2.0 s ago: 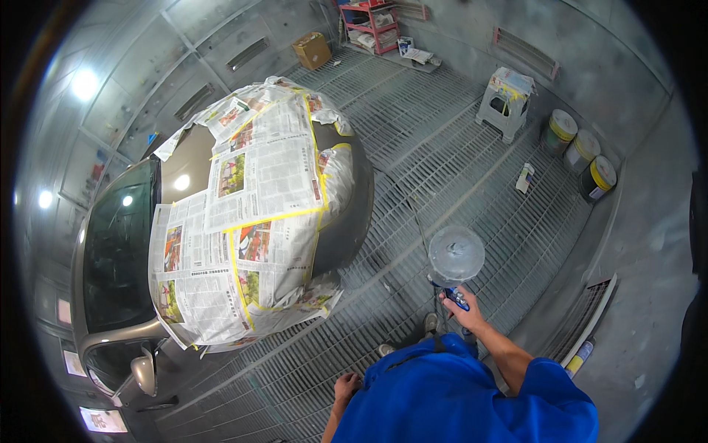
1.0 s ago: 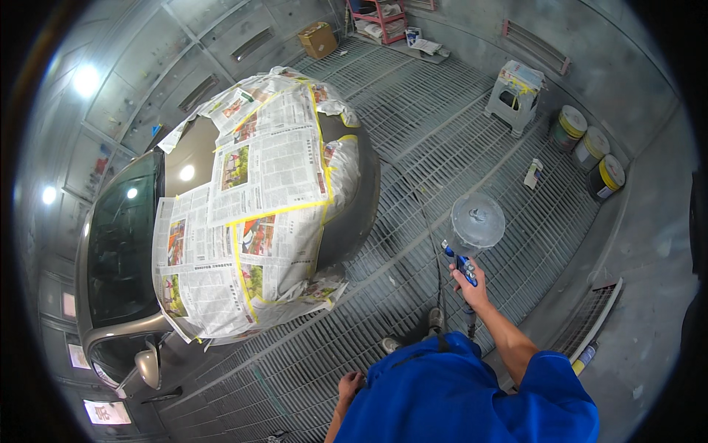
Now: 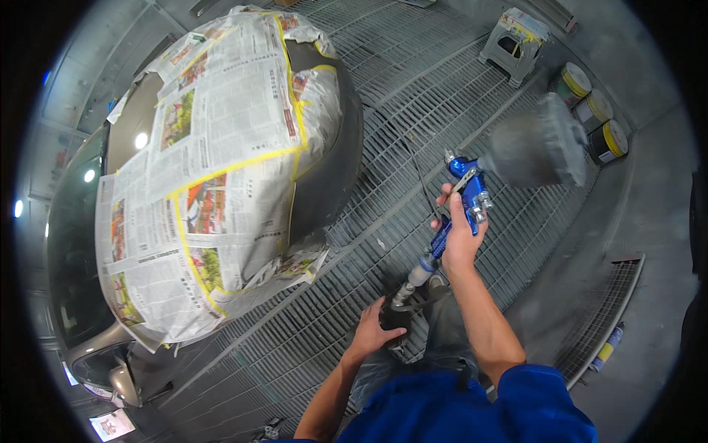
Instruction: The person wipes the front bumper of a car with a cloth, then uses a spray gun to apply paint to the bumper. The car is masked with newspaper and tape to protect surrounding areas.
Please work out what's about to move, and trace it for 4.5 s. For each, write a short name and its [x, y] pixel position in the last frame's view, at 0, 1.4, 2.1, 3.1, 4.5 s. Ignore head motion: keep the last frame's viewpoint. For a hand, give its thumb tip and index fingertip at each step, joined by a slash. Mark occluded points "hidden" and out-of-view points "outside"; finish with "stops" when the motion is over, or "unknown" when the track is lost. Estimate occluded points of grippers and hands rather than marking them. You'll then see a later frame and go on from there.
blue spray gun with gray paint cup: [473, 181] [420, 211] [350, 261] [376, 228] [376, 230]
gray air hose: [425, 194] [353, 289] [325, 318] [325, 313] [412, 203]
left hand: [403, 328]/[383, 298] [332, 303]/[333, 313] [301, 334]/[303, 345] [306, 323]/[301, 330] [399, 269]/[395, 269]
right hand: [455, 193]/[456, 182] [410, 222]/[414, 206] [343, 271]/[338, 265] [368, 234]/[368, 228] [392, 244]/[384, 234]

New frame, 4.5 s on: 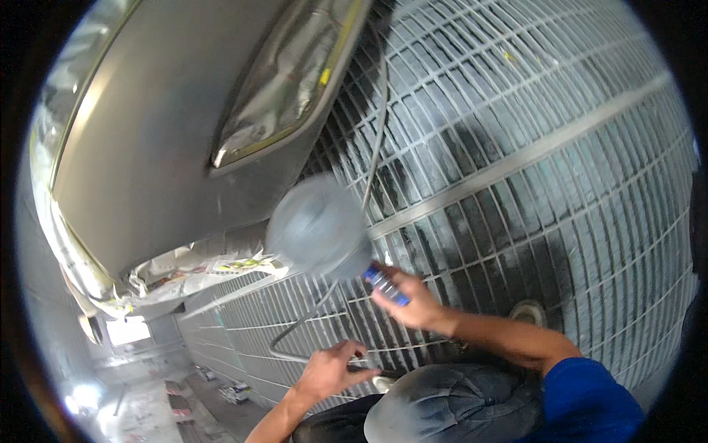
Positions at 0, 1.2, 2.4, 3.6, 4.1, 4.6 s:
blue spray gun with gray paint cup: [352, 257] [410, 156] [342, 216] [199, 286] [155, 59] [128, 319]
gray air hose: [290, 356] [335, 362] [358, 368] [327, 376] [315, 378] [294, 405]
left hand: [366, 361]/[360, 353] [312, 366]/[298, 377] [333, 361]/[318, 374] [299, 360]/[288, 373] [295, 362]/[280, 372] [266, 378]/[257, 386]
right hand: [375, 302]/[369, 270] [399, 179]/[392, 178] [357, 259]/[351, 250] [220, 317]/[232, 311] [209, 150]/[234, 141] [153, 357]/[159, 348]

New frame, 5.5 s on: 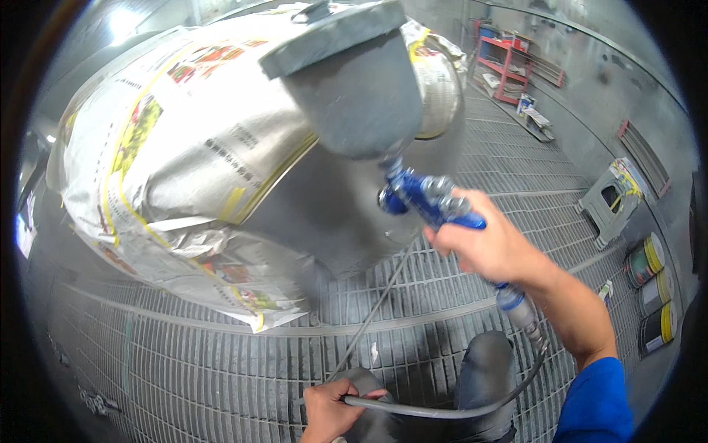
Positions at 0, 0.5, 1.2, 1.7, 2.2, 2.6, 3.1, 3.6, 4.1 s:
blue spray gun with gray paint cup: [409, 186] [347, 179] [243, 193] [312, 242] [570, 153] [508, 126] [509, 111] [502, 93] [506, 153]
gray air hose: [409, 411] [390, 426] [349, 438] [336, 431] [433, 414] [439, 409] [547, 293] [526, 269] [503, 330]
left hand: [382, 392]/[350, 403] [360, 406]/[332, 415] [317, 410]/[293, 418] [304, 402]/[285, 410] [337, 403]/[340, 402] [399, 379]/[403, 412] [491, 324]/[488, 342] [514, 305]/[509, 308] [474, 334]/[479, 360]
right hand: [440, 237]/[425, 219] [387, 233]/[390, 233] [275, 246]/[286, 246] [337, 298]/[317, 260] [577, 177]/[560, 168] [526, 147]/[515, 156] [521, 128]/[517, 132] [508, 105]/[505, 107] [518, 172]/[504, 157]

